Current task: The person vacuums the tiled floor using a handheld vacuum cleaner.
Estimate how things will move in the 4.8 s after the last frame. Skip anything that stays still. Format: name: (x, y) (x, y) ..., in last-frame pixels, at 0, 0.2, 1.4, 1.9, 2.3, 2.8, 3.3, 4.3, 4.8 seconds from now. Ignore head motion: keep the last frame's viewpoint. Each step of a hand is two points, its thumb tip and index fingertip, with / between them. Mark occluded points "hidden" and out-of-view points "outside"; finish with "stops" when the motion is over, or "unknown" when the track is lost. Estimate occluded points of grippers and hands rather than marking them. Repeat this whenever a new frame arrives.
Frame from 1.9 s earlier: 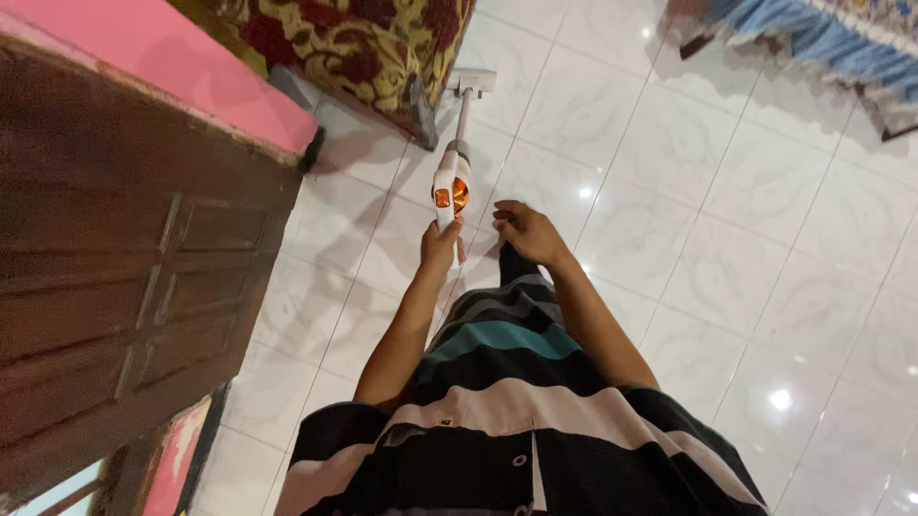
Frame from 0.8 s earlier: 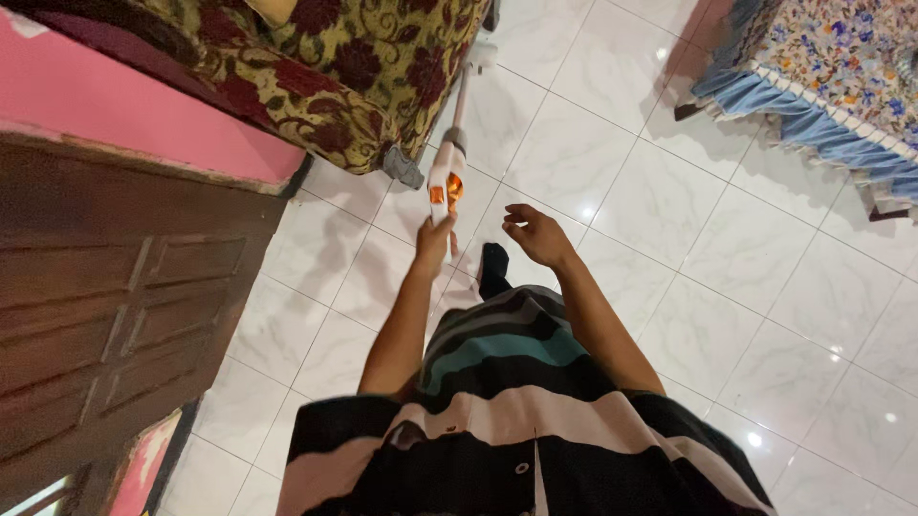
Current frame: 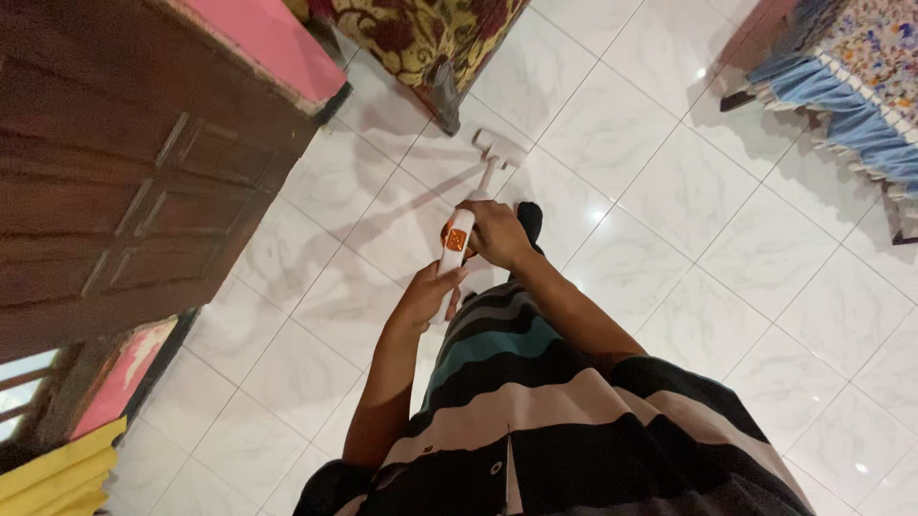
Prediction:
white and orange stick vacuum cleaner: (462, 226) (492, 161) (484, 160) (454, 206) (404, 304) (391, 225) (385, 161) (293, 104) (332, 183)
left hand: (463, 268)/(465, 271) (487, 210)/(487, 216) (487, 205)/(486, 217) (458, 249)/(457, 256) (405, 341)/(411, 351) (405, 267)/(410, 278) (403, 202)/(411, 210) (295, 139)/(306, 156) (342, 217)/(348, 228)
right hand: (465, 230)/(459, 206) (505, 188)/(513, 155) (517, 171)/(523, 146) (502, 259)/(509, 235) (483, 272)/(487, 248) (477, 238)/(480, 218) (434, 196)/(434, 177) (359, 171)/(371, 155) (391, 213)/(399, 193)

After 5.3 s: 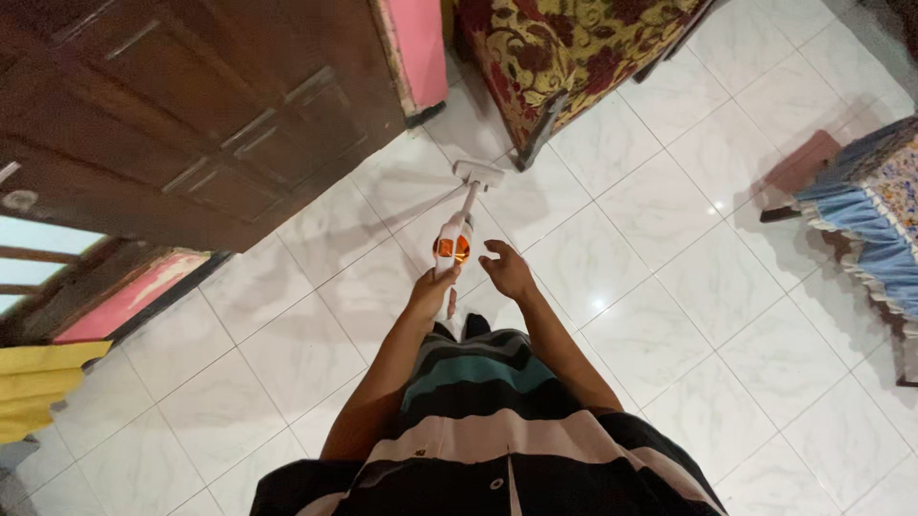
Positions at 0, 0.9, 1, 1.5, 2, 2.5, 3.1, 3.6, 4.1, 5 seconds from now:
white and orange stick vacuum cleaner: (455, 234) (370, 425) (365, 436) (391, 371) (423, 239) (413, 246) (343, 438) (364, 308) (379, 264) outside
left hand: (456, 267)/(453, 277) (354, 491)/(357, 491) (354, 507)/(355, 506) (392, 425)/(392, 423) (436, 278)/(433, 289) (429, 282)/(428, 293) (355, 490)/(364, 485) (378, 343)/(385, 354) (406, 292)/(412, 305) outside
right hand: (482, 258)/(489, 243) (402, 408)/(395, 378) (394, 419)/(380, 393) (431, 395)/(437, 367) (510, 326)/(514, 307) (508, 315)/(507, 300) (414, 380)/(413, 360) (454, 328)/(455, 310) (485, 315)/(485, 300) (400, 454)/(393, 430)

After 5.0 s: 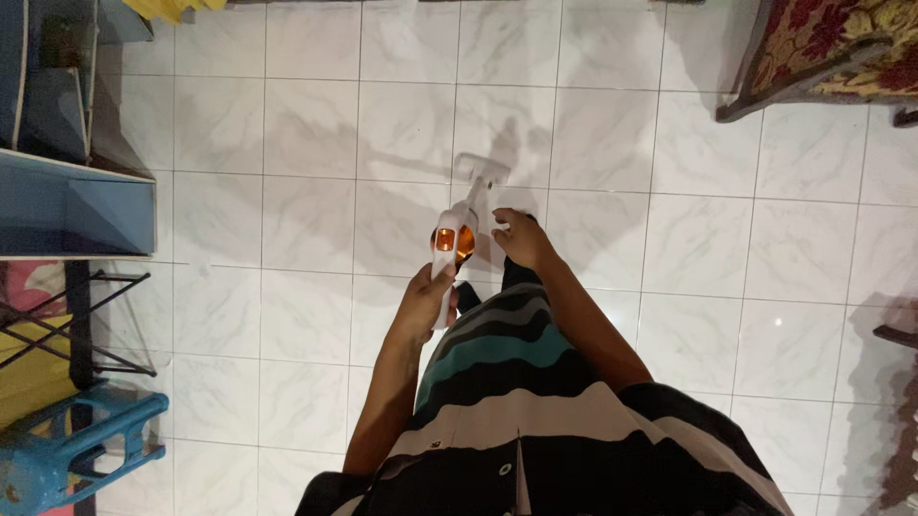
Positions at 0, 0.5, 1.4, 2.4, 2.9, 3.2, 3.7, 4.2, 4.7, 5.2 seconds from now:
white and orange stick vacuum cleaner: (456, 225) (495, 103) (386, 210) (358, 69) (351, 63) (298, 130) (188, 215) (224, 109) (230, 61) (118, 145)
left hand: (452, 262)/(454, 277) (497, 142)/(491, 161) (381, 249)/(388, 259) (366, 108)/(367, 127) (359, 99)/(362, 120) (298, 167)/(300, 173) (191, 253)/(205, 263) (232, 147)/(241, 161) (237, 93)/(254, 113) (119, 179)/(136, 196)
right hand: (497, 231)/(499, 212) (563, 195)/(569, 179) (458, 234)/(464, 216) (422, 145)/(430, 130) (409, 133)/(417, 120) (355, 167)/(363, 152) (296, 219)/(300, 201) (278, 131)/(284, 118) (284, 99)/(291, 88) (231, 171)/(243, 160)

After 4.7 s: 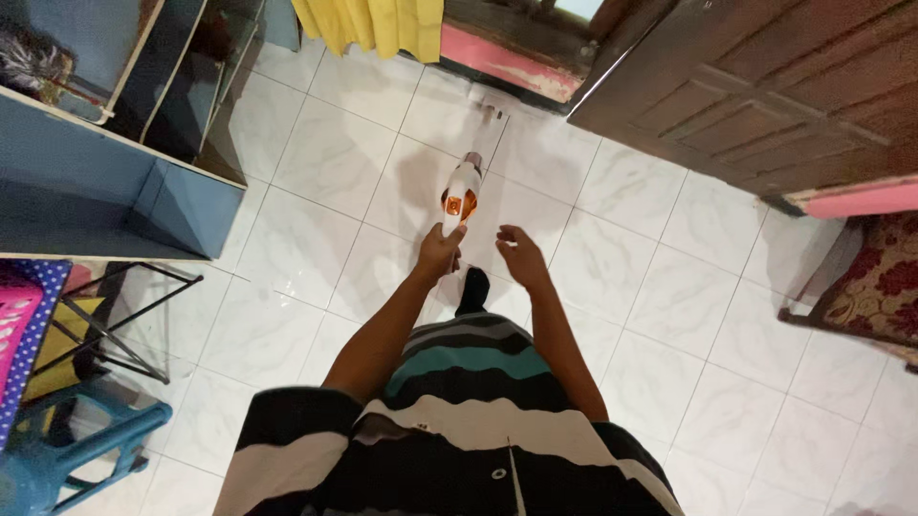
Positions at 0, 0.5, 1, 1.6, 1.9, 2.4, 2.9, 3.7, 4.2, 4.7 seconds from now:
white and orange stick vacuum cleaner: (462, 189) (357, 259) (312, 288) (380, 138) (390, 125) (326, 197) (214, 296) (273, 103) (263, 99) (135, 215)
left hand: (464, 226)/(456, 235) (350, 296)/(346, 305) (313, 335)/(312, 338) (381, 184)/(377, 189) (395, 169)/(386, 176) (320, 241)/(321, 243) (218, 345)/(221, 344) (277, 148)/(276, 157) (264, 140)/(263, 150) (133, 260)/(139, 266)
right hand: (499, 241)/(502, 227) (424, 290)/(431, 275) (382, 281)/(389, 265) (446, 211)/(452, 201) (453, 211)/(459, 203) (405, 250)/(414, 239) (328, 281)/(335, 266) (335, 186)/(345, 177) (333, 182)/(345, 173) (255, 235)/(266, 224)

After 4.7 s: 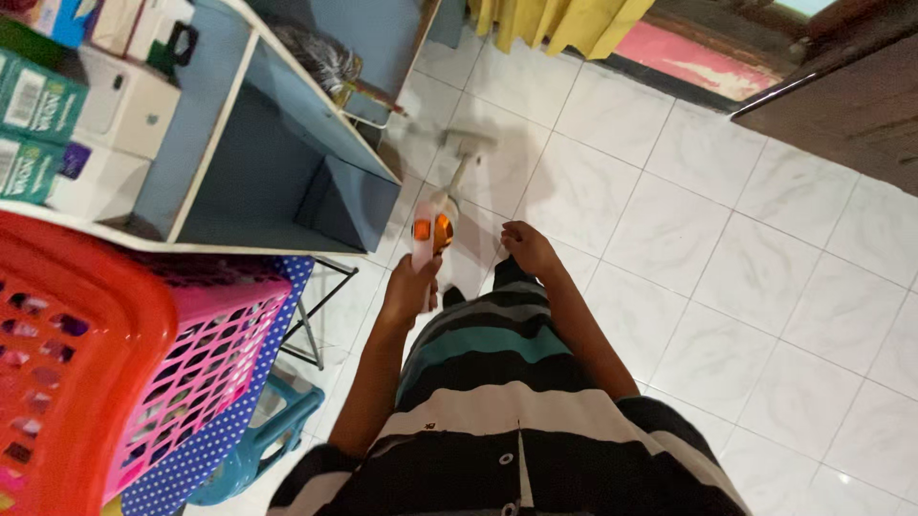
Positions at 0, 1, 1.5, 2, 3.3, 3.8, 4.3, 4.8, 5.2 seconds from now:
white and orange stick vacuum cleaner: (436, 216) (453, 69) (482, 88) (520, 191) (638, 25) (611, 14) (547, 18) (595, 51) (722, 98)
left hand: (438, 260)/(431, 265) (458, 110)/(452, 121) (490, 124)/(487, 136) (561, 214)/(557, 227) (677, 83)/(645, 89) (689, 71)/(651, 82) (706, 89)/(668, 101) (728, 121)/(688, 133) (766, 174)/(727, 178)
right hand: (507, 237)/(508, 225) (516, 123)/(512, 115) (537, 140)/(530, 135) (527, 161)/(535, 186) (679, 45)/(667, 12) (648, 31)/(648, 7) (578, 40)/(578, 14) (623, 66)/(625, 41) (766, 104)/(761, 83)

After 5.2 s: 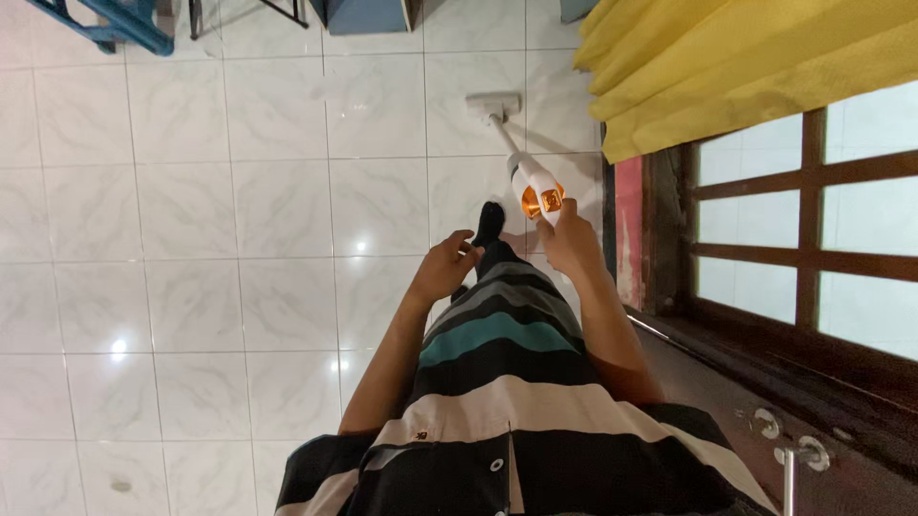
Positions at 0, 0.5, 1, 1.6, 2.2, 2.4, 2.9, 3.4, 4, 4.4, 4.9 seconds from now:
white and orange stick vacuum cleaner: (534, 183) (497, 128) (469, 44) (474, 101) (477, 216) (479, 186) (551, 341) (567, 353) (557, 480) outside outside
left hand: (479, 252)/(470, 232) (480, 236)/(468, 221) (480, 185)/(464, 176) (458, 239)/(446, 222) (424, 299)/(416, 282) (439, 317)/(430, 296) (520, 390)/(513, 367) (544, 458)/(539, 435) outside/(507, 501) outside outside
right hand: (541, 220)/(564, 216) (498, 165)/(523, 155) (469, 89)/(489, 80) (478, 132)/(503, 118) (479, 253)/(507, 237) (481, 219)/(504, 205) (550, 384)/(576, 370) (564, 389)/(585, 382) outside/(581, 505) outside outside

